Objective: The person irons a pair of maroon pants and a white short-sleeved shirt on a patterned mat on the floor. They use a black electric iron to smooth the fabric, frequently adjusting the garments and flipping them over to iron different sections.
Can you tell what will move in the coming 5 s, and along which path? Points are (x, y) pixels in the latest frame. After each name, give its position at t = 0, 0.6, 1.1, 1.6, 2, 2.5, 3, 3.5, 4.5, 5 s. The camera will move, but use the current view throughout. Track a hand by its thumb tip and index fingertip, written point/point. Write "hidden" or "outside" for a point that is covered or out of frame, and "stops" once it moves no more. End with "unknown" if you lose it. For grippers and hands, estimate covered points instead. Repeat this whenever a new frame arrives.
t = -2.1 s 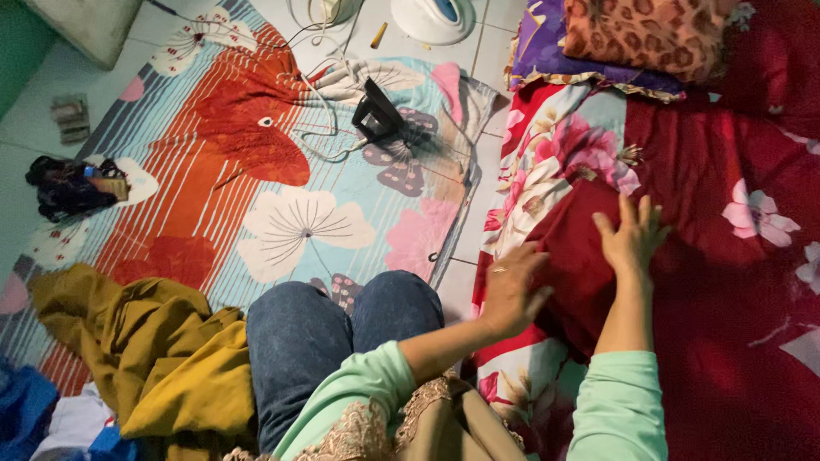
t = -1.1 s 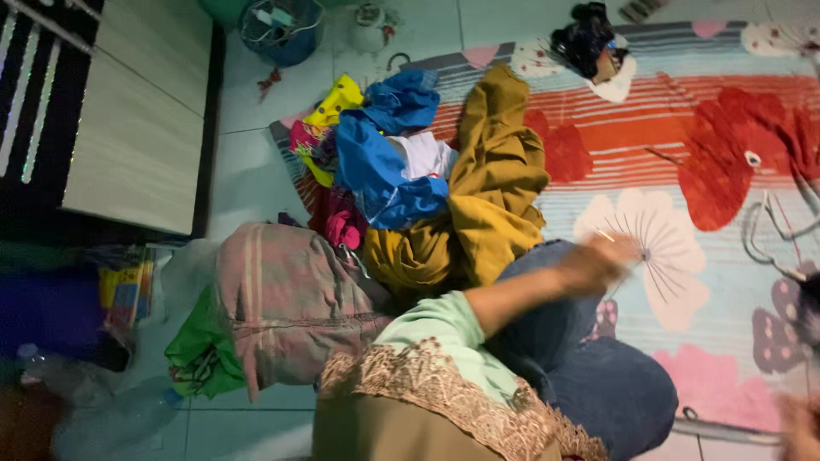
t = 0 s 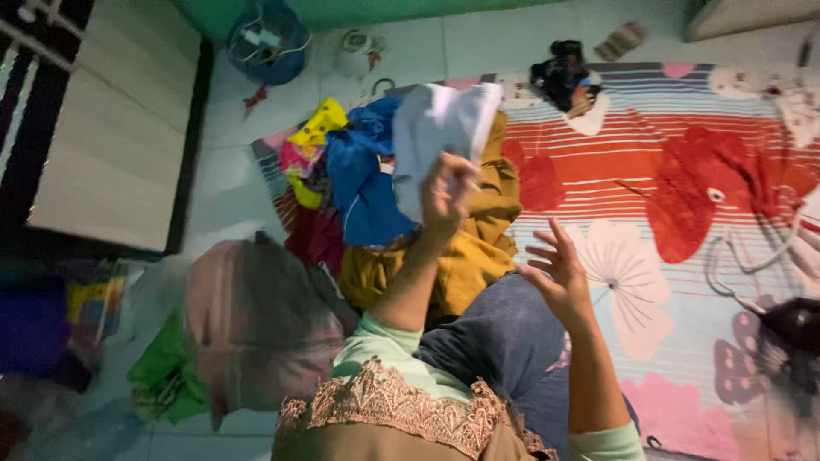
white short-sleeved shirt: (439, 138) (785, 363) (640, 340) (650, 342) (686, 348) outside outside outside (655, 277) (628, 253)
left hand: (474, 178)/(473, 177) (518, 329)/(509, 320) (466, 306)/(465, 298) (457, 333)/(455, 343) (612, 343)/(622, 333) (812, 330)/(799, 306) outside outside (701, 199)/(708, 196) (663, 312)/(683, 297)
right hand: (526, 270)/(550, 227) (750, 356)/(764, 346) (668, 389)/(679, 393) (659, 334)/(703, 335) (680, 346)/(694, 338) outside outside outside (734, 393)/(740, 402) (699, 379)/(764, 413)

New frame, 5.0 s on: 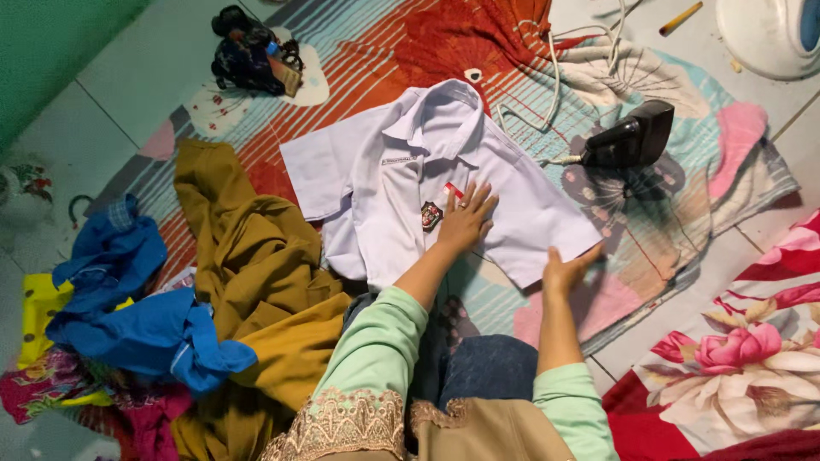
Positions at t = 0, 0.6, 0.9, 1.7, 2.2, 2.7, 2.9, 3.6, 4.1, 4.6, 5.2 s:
white short-sleeved shirt: (429, 192) (412, 187) (413, 194) (412, 197) (412, 201) (408, 200) (407, 205) (409, 202) (404, 205) (400, 200) (406, 197)
black electric iron: (630, 138) (630, 138) (619, 132) (512, 232) (489, 242) (520, 261) (559, 248) (477, 218) (459, 172) (450, 155) (521, 201)
left hand: (491, 221)/(496, 196) (497, 201)/(501, 168) (495, 210)/(503, 179) (453, 232)/(461, 207) (451, 223)/(454, 199) (459, 233)/(462, 206) (467, 242)/(475, 213) (452, 216)/(447, 188) (445, 212)/(438, 186) (442, 209)/(436, 186) (472, 232)/(480, 203)
right hand: (556, 244)/(610, 241) (521, 212)/(536, 198) (553, 158)/(563, 143) (532, 224)/(547, 227) (513, 238)/(540, 232) (548, 255)/(579, 253) (587, 248)/(611, 252) (513, 219)/(535, 211) (490, 170)/(516, 163) (482, 151)/(506, 143) (555, 209)/(580, 205)

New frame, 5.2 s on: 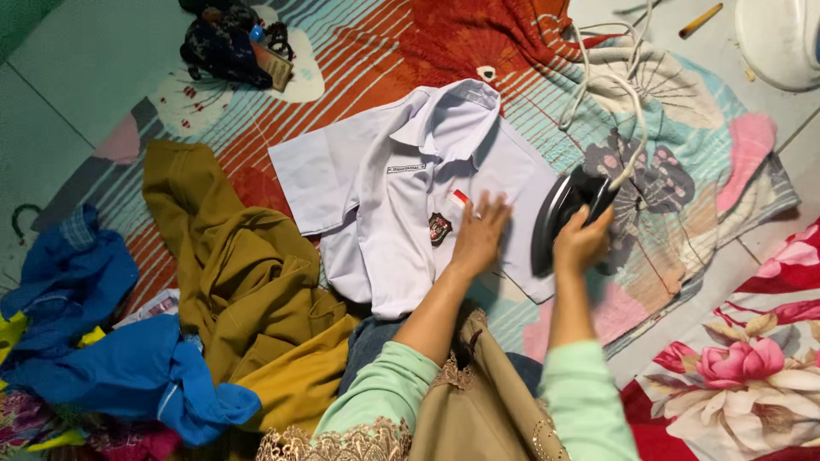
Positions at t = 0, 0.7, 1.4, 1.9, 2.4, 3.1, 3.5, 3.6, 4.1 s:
white short-sleeved shirt: (420, 195) (422, 195) (462, 185) (500, 144) (453, 173) (452, 167) (446, 159) (445, 158) (448, 165)
black electric iron: (570, 215) (659, 190) (707, 213) (707, 213) (707, 213) (649, 207) (557, 256) (538, 261) (500, 262)
left hand: (493, 232)/(502, 202) (524, 181)/(540, 161) (486, 109)/(485, 109) (502, 157)/(500, 157) (475, 231)/(482, 221) (488, 259)/(498, 233) (476, 233)/(481, 216) (476, 231)/(479, 215) (470, 223)/(471, 209)
right hand: (583, 210)/(608, 205) (602, 196)/(616, 181) (640, 204)/(623, 191) (668, 214)/(667, 212) (567, 248)/(576, 248) (634, 181)/(656, 175) (571, 230)/(581, 230) (557, 234)/(572, 231) (520, 239)/(540, 235)

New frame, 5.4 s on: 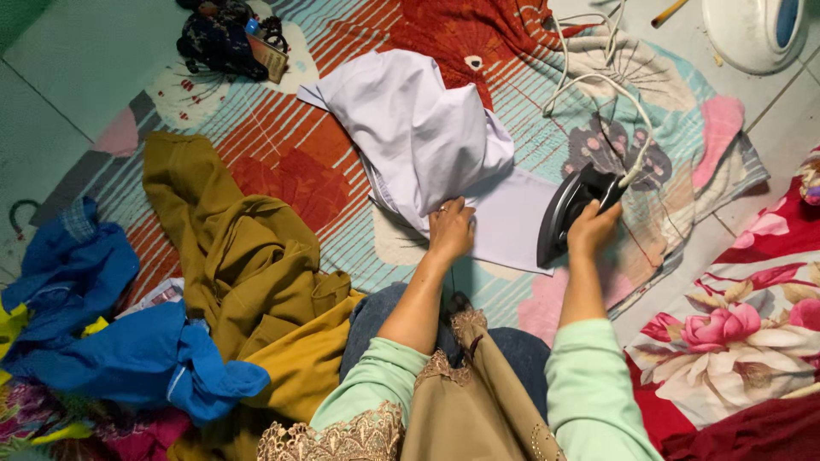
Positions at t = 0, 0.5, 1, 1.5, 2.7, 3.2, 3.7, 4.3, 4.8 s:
white short-sleeved shirt: (433, 154) (427, 153) (422, 153) (439, 159) (602, 302) (634, 327) outside (550, 259) (538, 235)
black electric iron: (574, 209) (533, 198) (545, 192) (591, 173) (620, 159) stops
left hand: (471, 224)/(472, 210) (465, 215)/(468, 204) (405, 197)/(380, 186) (410, 200)/(403, 196) (565, 253)/(567, 241) (703, 342)/(711, 314) outside/(747, 445) (452, 174)/(440, 164) (424, 191)/(427, 176)
right hand: (593, 204)/(611, 204) (544, 188)/(561, 191) (550, 184)/(572, 175) (605, 175)/(620, 152) (703, 299)/(723, 285) (750, 290)/(763, 281) outside (612, 215)/(615, 216) (562, 178)/(576, 159)

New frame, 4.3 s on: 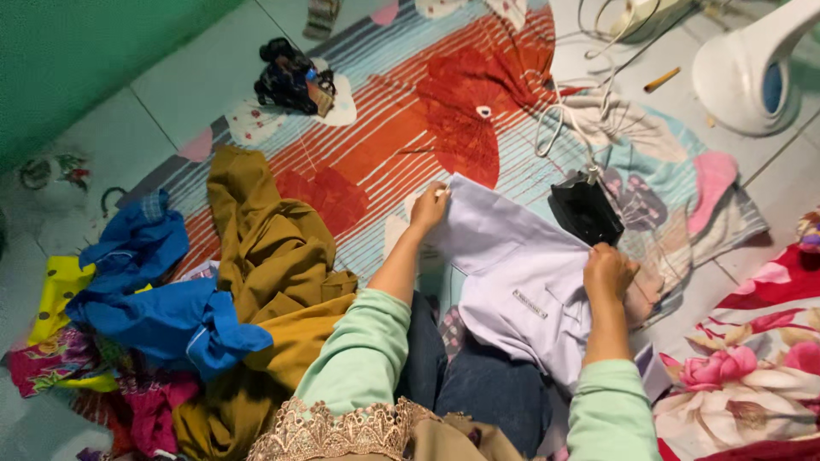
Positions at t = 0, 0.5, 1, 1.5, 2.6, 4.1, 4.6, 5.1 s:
white short-sleeved shirt: (532, 284) (522, 259) (514, 254) (519, 252) (515, 247) (530, 261) (535, 271) (542, 270)
black electric iron: (587, 211) (587, 211) (574, 186) (479, 207) (431, 206) (533, 228) (487, 211) (459, 195)
left hand: (450, 195)/(442, 187) (425, 209)/(429, 196) (424, 207)/(429, 201) (421, 205)/(426, 199) (400, 178)/(405, 175) (442, 212)/(439, 200) (430, 212)/(433, 209) (421, 199)/(419, 191)
right hand: (592, 249)/(597, 251) (546, 210)/(558, 192) (579, 173)/(596, 160) (490, 193)/(504, 193) (437, 194)/(458, 191) (554, 217)/(571, 226) (503, 201)/(521, 206) (466, 184)/(488, 184)

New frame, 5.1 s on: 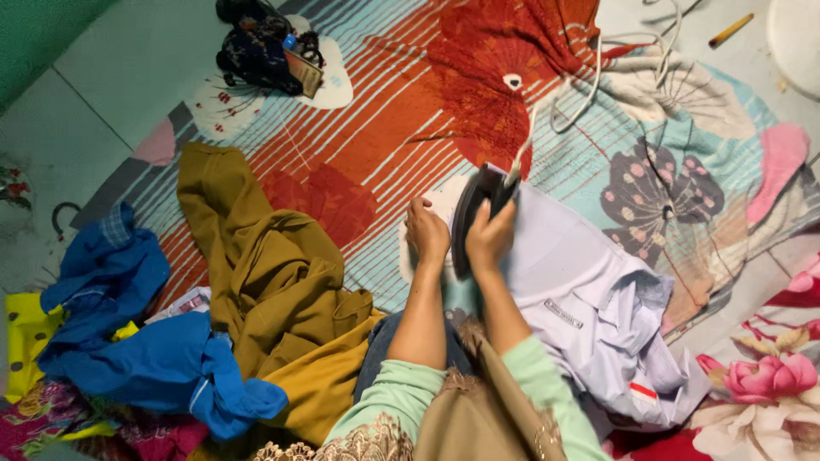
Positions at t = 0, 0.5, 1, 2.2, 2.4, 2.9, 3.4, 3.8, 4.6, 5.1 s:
white short-sleeved shirt: (583, 297) (550, 279) (553, 289) (819, 425) outside (604, 397) (400, 268) (381, 267) (382, 264) (383, 272)
black electric iron: (482, 215) (549, 163) (611, 195) (658, 189) stops
left hand: (431, 211)/(427, 201) (456, 219)/(444, 211) (490, 236)/(483, 228) (615, 284)/(627, 266) (615, 195)/(637, 169) outside (502, 169)/(498, 168) (487, 162)/(489, 154) (483, 246)/(484, 196) (473, 224)/(481, 199)
right hand: (488, 196)/(513, 191) (560, 165)/(575, 138) (613, 206)/(645, 184) outside outside (764, 358)/(795, 342) (601, 270)/(601, 270) (556, 262)/(596, 257) (551, 236)/(579, 217) (497, 246)/(522, 220)

